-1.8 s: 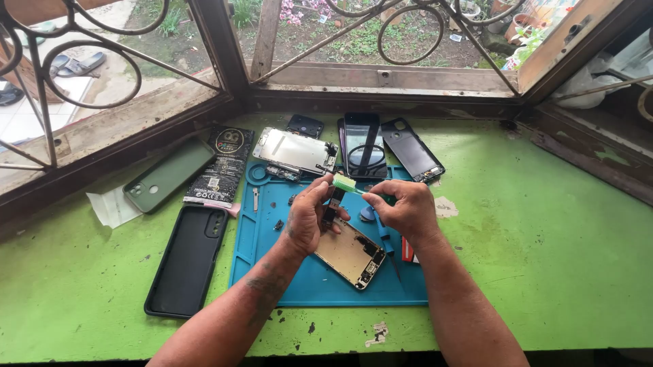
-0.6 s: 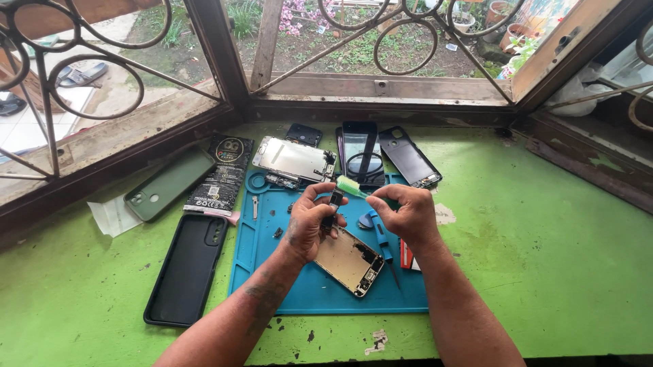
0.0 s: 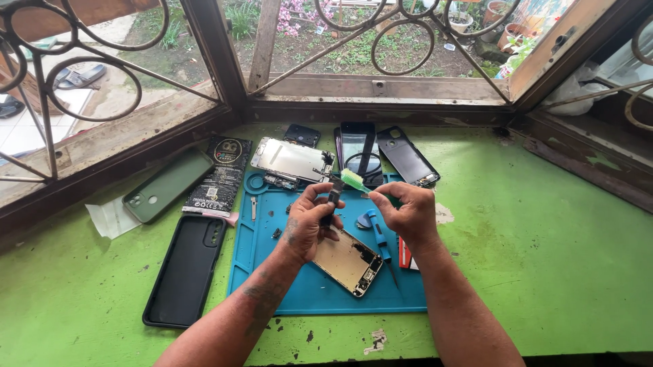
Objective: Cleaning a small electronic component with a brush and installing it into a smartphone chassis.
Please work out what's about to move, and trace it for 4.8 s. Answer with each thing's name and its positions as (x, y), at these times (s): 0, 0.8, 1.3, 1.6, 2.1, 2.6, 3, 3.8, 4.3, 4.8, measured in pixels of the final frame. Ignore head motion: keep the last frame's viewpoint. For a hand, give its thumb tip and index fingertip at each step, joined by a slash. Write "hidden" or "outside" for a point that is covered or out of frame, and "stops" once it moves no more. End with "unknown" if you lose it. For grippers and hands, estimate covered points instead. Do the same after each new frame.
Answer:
green toothbrush: (370, 192) (354, 219) (352, 219) (359, 209) (361, 202) (366, 195) (368, 194) (371, 191) (358, 205) (350, 222)
left hand: (333, 203)/(334, 188) (303, 186)/(331, 178) (301, 184)/(333, 184) (302, 183)/(336, 187) (309, 185)/(339, 189) (320, 192)/(335, 182) (324, 195)/(332, 194) (325, 195)/(333, 191) (314, 185)/(343, 191) (300, 180)/(331, 179)
right hand: (371, 191)/(372, 194) (352, 216)/(353, 218) (353, 217)/(359, 220) (357, 206)/(362, 209) (362, 200)/(364, 203) (367, 192)/(367, 197) (368, 191)/(370, 195) (371, 190)/(374, 195) (357, 202)/(359, 204) (350, 219)/(355, 221)

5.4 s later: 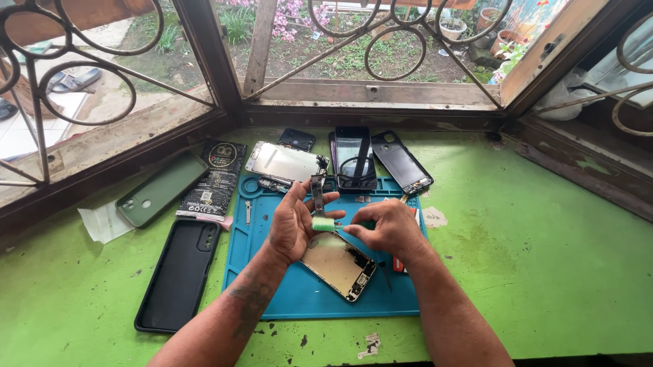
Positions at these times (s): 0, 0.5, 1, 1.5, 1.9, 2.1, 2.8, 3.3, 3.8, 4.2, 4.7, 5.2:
green toothbrush: (345, 227) (352, 215) (342, 223) (353, 213) (349, 212) (358, 202) (348, 219) (355, 212) (359, 202) (351, 214) (349, 221) (346, 229)
narrow phone logic board: (317, 200) (315, 197) (314, 194) (313, 193) (324, 215) (328, 210) (328, 205) (331, 215) (331, 213) (327, 216) (323, 201) (316, 198)
left hand: (294, 182)/(318, 178) (293, 181)/(319, 175) (291, 181)/(316, 173) (290, 181)/(315, 172) (302, 186)/(328, 182) (308, 188)/(333, 186) (305, 189)/(334, 187) (307, 189)/(337, 188) (308, 189)/(337, 189) (302, 187)/(333, 184) (297, 185)/(326, 180) (287, 181)/(315, 176)
right hand: (344, 224)/(350, 227) (354, 213)/(357, 216) (345, 220)/(347, 221) (350, 209)/(352, 212) (350, 209)/(351, 210) (359, 201)/(359, 204) (346, 214)/(350, 217) (353, 208)/(356, 211) (358, 199)/(360, 203) (349, 209)/(353, 214) (348, 218)/(354, 223) (345, 224)/(351, 227)

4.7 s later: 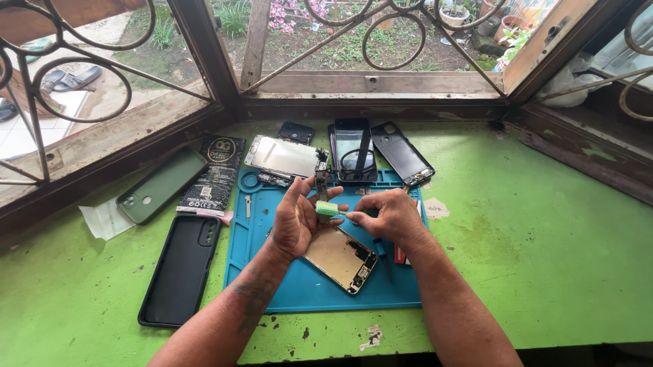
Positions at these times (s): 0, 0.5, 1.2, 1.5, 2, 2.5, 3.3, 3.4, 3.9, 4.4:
green toothbrush: (348, 214) (345, 222) (351, 208) (359, 197) (386, 174) (397, 175) (395, 175) (394, 177) (390, 189) (390, 189)
narrow phone logic board: (322, 195) (315, 191) (307, 195) (311, 196) (309, 202) (312, 204) (319, 202) (318, 202) (319, 203) (312, 212)
left hand: (295, 179)/(325, 174) (286, 175)/(314, 169) (295, 182)/(311, 172) (304, 182)/(314, 171) (304, 182)/(310, 173) (321, 193)/(318, 175) (332, 201)/(328, 179) (332, 201)/(328, 178) (334, 204)/(328, 180) (315, 190)/(322, 173)
right hand: (348, 211)/(354, 216) (345, 217)/(351, 220) (352, 205)/(355, 209) (359, 194)/(360, 198) (384, 177)/(385, 175) (400, 187)/(399, 169) (399, 186)/(397, 171) (399, 186)/(397, 172) (403, 175)/(401, 167) (347, 201)/(345, 196)

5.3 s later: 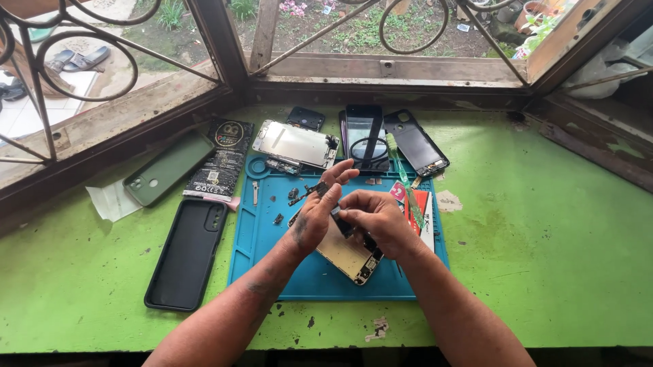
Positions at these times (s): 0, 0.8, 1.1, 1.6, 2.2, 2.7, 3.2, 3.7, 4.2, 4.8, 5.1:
narrow phone logic board: (339, 216) (348, 194) (347, 195) (347, 196) (352, 203) (345, 207) stops
left hand: (335, 186)/(352, 162) (295, 174)/(301, 153) (295, 170)/(302, 152) (292, 171)/(292, 152) (279, 165)/(279, 149) stops
right hand: (341, 214)/(338, 209) (353, 197)/(350, 192) (356, 199)/(351, 193) (354, 202)/(351, 195) (361, 208)/(355, 204) (357, 208)/(349, 205) (355, 207)/(349, 204) (356, 205)/(350, 201) (356, 210)/(350, 206) stops

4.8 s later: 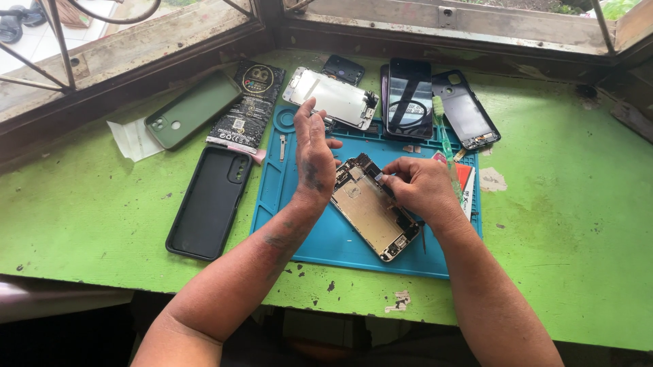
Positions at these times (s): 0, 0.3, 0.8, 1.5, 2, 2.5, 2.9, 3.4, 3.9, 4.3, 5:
narrow phone logic board: (377, 176) (377, 175) (381, 170) (383, 170) (383, 170) (382, 168) (376, 175) (377, 172) (384, 166) stops
left hand: (313, 119)/(312, 100) (313, 119)/(312, 100) (313, 119)/(312, 100) (318, 122)/(312, 101) (318, 122)/(312, 100) (318, 122)/(312, 100) (317, 122)/(311, 100) (318, 121)/(316, 101) (341, 125)/(344, 113) (348, 139)/(346, 114) (349, 148)/(344, 109)
right hand: (390, 179)/(381, 173) (390, 180)/(381, 174) (393, 173)/(386, 167) (397, 172)/(389, 169) (398, 174)/(389, 170) (398, 174)/(389, 169) (390, 177)/(382, 172) (388, 175)/(380, 171) (391, 168)/(385, 166) (392, 168)/(386, 163) (393, 168)/(387, 159)

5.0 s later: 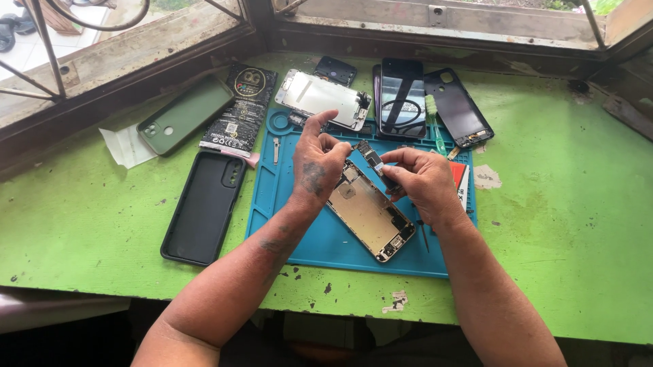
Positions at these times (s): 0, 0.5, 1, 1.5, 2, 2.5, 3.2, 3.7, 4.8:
narrow phone logic board: (377, 165) (373, 171) (373, 168) (365, 174) (369, 172) (370, 171) (366, 171) (368, 160) (383, 166)
left hand: (342, 149)/(336, 111) (342, 154)/(338, 112) (343, 155)/(339, 111) (334, 126)/(350, 117) (336, 132)/(345, 121) (346, 144)/(347, 121) (346, 150)/(347, 119) (354, 153)/(364, 137) (324, 129)/(327, 105)
right hand: (386, 169)/(381, 159) (375, 177)/(369, 160) (377, 174)/(372, 151) (384, 179)/(370, 163) (387, 175)/(370, 160) (388, 174)/(372, 158) (379, 177)/(369, 158) (386, 167)/(378, 155) (387, 176)/(379, 146)

